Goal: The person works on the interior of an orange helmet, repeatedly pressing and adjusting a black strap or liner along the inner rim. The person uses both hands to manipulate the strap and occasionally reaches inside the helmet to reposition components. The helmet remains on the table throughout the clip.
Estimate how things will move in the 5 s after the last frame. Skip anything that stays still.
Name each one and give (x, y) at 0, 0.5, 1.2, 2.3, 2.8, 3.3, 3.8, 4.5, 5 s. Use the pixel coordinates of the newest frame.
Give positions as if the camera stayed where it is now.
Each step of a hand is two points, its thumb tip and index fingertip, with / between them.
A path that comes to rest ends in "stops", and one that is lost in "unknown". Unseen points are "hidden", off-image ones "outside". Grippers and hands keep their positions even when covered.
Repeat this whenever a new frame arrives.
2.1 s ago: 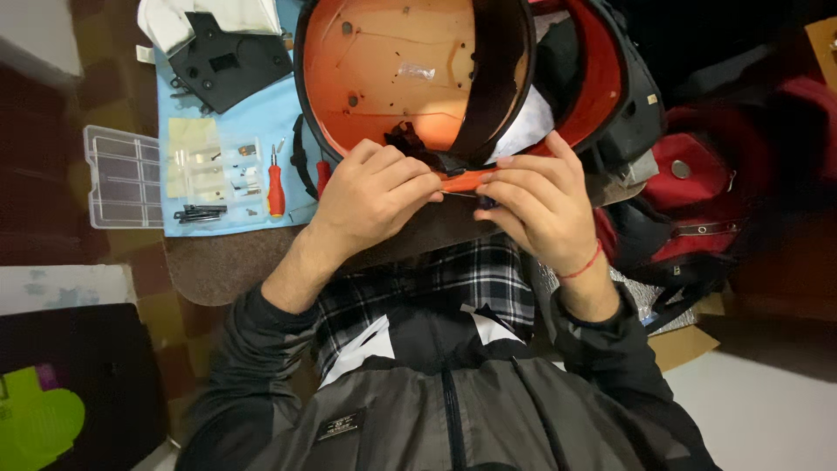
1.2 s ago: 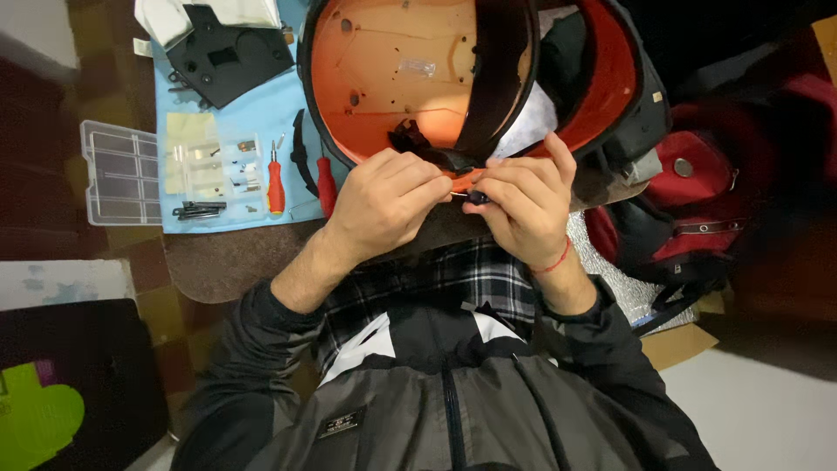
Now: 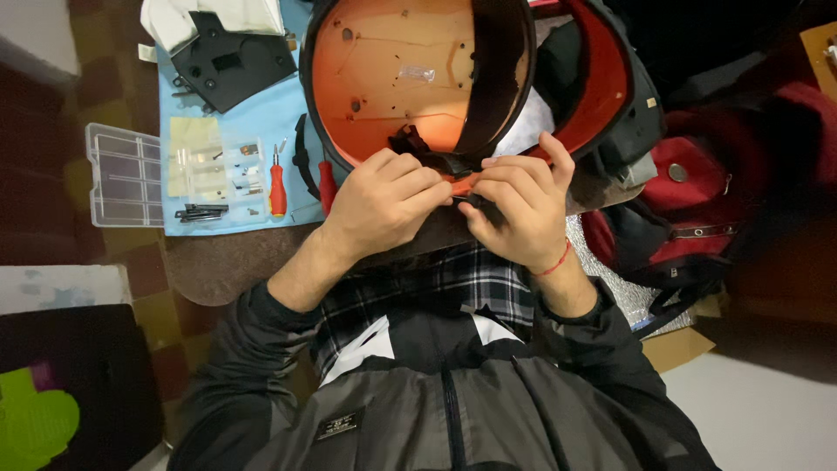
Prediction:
thin cable with black slider: (471, 200) (480, 196) (477, 199) (490, 197) (466, 198) (462, 194) (443, 198) (444, 207) (445, 214)
left hand: (450, 192)/(448, 187) (436, 186)/(438, 185) (451, 188)/(445, 182) (453, 189)/(444, 183) (449, 189)/(447, 189) (444, 186)/(438, 184) (427, 194)/(431, 182) (438, 122)/(456, 118) (494, 159)/(463, 163)
right hand: (456, 203)/(474, 190) (474, 201)/(488, 187) (462, 201)/(473, 185) (483, 201)/(496, 185) (458, 200)/(466, 188) (451, 197)/(463, 180) (498, 188)/(507, 160) (497, 198)/(510, 184) (505, 195)/(517, 184)

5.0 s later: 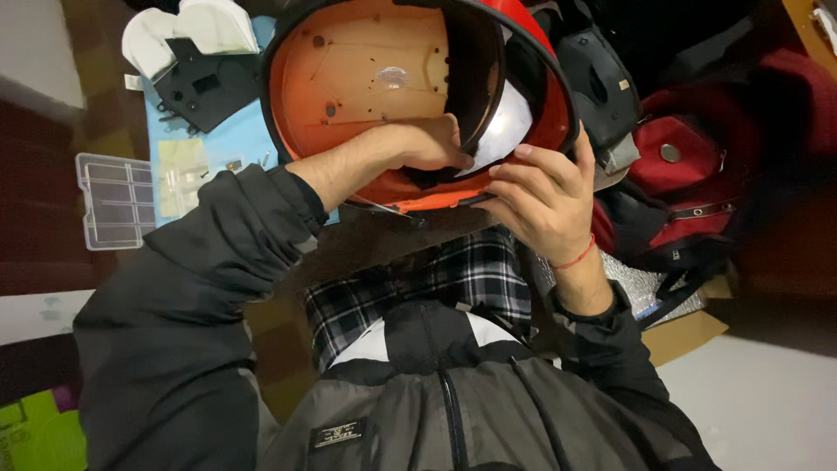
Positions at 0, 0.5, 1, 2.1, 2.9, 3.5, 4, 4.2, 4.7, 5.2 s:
thin cable with black slider: (413, 220) (413, 220) (413, 220) hidden (453, 188) (447, 194) (449, 192) (451, 187) (457, 196) (462, 193)
left hand: (474, 158)/(444, 165) (474, 157)/(461, 152) (464, 152)/(436, 144) (435, 192)/(432, 198) (413, 178)/(419, 178) (428, 182)/(429, 183) (429, 183)/(432, 180) (431, 186)/(428, 180) (429, 188)/(428, 183) (421, 186)/(424, 186)
right hand: (478, 195)/(490, 183) (474, 188)/(487, 181) (476, 192)/(491, 176) (483, 172)/(488, 170) (448, 187)/(455, 175) (443, 191)/(454, 181) (442, 194)/(453, 180) (444, 189)/(454, 172) (448, 196)/(461, 181) (456, 190)/(469, 178)

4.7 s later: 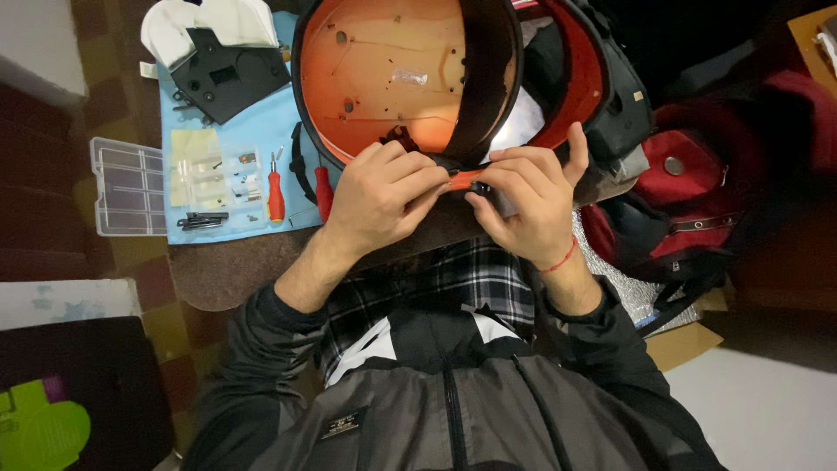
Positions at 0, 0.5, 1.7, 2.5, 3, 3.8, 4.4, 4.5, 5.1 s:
orange and black helmet shell: (443, 79) (442, 79) (438, 80) (433, 94) (438, 89) (439, 88) (436, 89) (437, 88) (444, 81)
thin cable with black slider: (479, 188) (484, 186) hidden (446, 213) (446, 213) (446, 213) (446, 213) (446, 213) (466, 206)
left hand: (447, 182)/(447, 176) (440, 179)/(442, 180) (431, 182)/(443, 164) (503, 153)/(482, 129) (506, 160)/(492, 137) (481, 155)/(465, 154) (501, 162)/(469, 172) (499, 158)/(473, 161) (405, 185)/(394, 184)
right hand: (466, 190)/(478, 176) (475, 184)/(487, 174) (500, 174)/(498, 166) (491, 198)/(488, 196) (495, 189)/(495, 187) (494, 184)/(495, 179) (494, 187)/(492, 182) (499, 185)/(497, 180) (501, 173)/(505, 167)

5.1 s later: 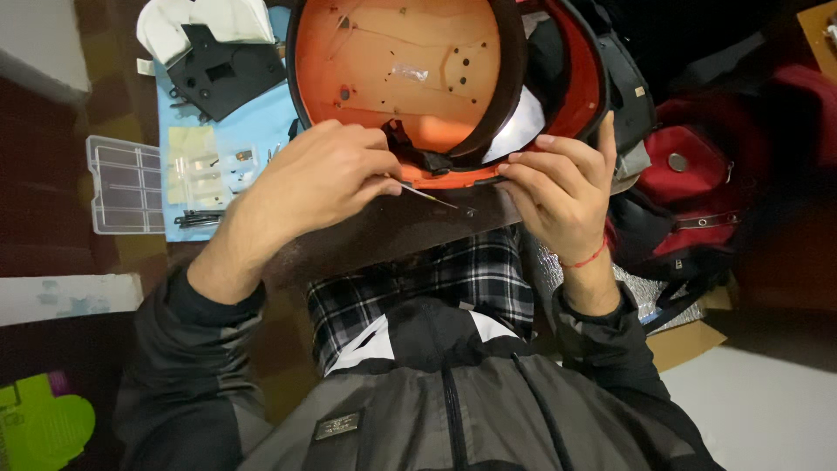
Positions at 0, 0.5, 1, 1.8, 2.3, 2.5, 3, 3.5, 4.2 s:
orange and black helmet shell: (439, 79) (445, 74) (448, 71) (438, 73) (434, 74) (436, 72) (429, 49) (412, 29) (422, 22)
thin cable with black slider: (458, 208) (477, 186) (476, 177) (468, 176) (478, 173) (464, 161) (433, 134) (422, 109) (447, 95)
left hand: (400, 185)/(389, 184) (402, 160)/(413, 157) (404, 137)/(429, 139) (380, 157)/(421, 145) (417, 175)/(424, 147) (430, 184)/(440, 153) (413, 161)/(398, 148) (387, 135)/(370, 137) (394, 128)/(392, 113)
right hand: (498, 172)/(502, 166) (504, 163)/(507, 157) (495, 169)/(502, 152) (461, 201)/(488, 150) (487, 182)/(497, 156) (473, 154)/(491, 154) (454, 128)/(482, 131) (443, 116)/(454, 95) (448, 109)/(466, 97)

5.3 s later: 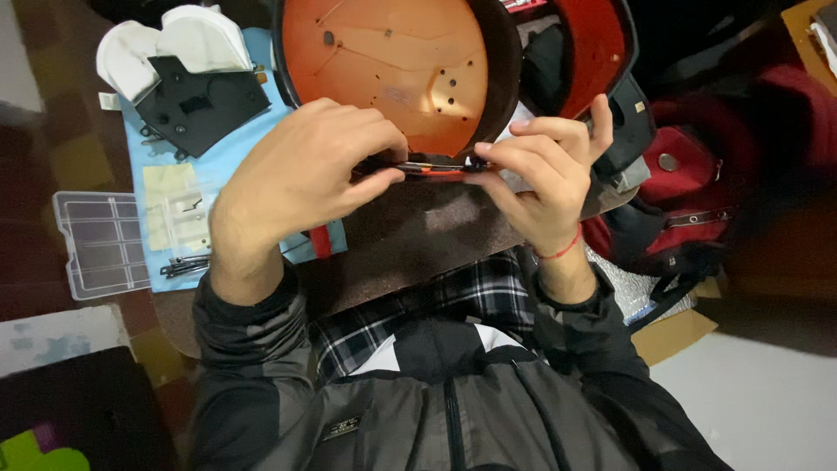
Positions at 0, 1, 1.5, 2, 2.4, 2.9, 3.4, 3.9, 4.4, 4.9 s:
orange and black helmet shell: (434, 71) (434, 85) (431, 93) (432, 102) stops
thin cable with black slider: (471, 164) (466, 180) (464, 190) (462, 198) (462, 198) hidden hidden hidden hidden hidden
small black plastic clip: hidden hidden hidden hidden hidden hidden hidden hidden (221, 254) (221, 218)
left hand: (400, 176)/(390, 164) (401, 186)/(401, 176) (361, 185)/(366, 186) (366, 219)/(288, 151) (367, 224)/(293, 159) (341, 258)/(304, 218) (265, 275)/(271, 273) (208, 278)/(187, 280) (213, 278)/(200, 272) (200, 293)/(196, 296)
right hand: (466, 168)/(480, 149) (478, 171)/(476, 176) (468, 188)/(475, 174) (468, 198)/(488, 161) (460, 203)/(482, 164) (440, 238)/(461, 197) (356, 280)/(341, 279) (255, 248)/(247, 247) (232, 248)/(219, 244) (228, 218)/(205, 194)

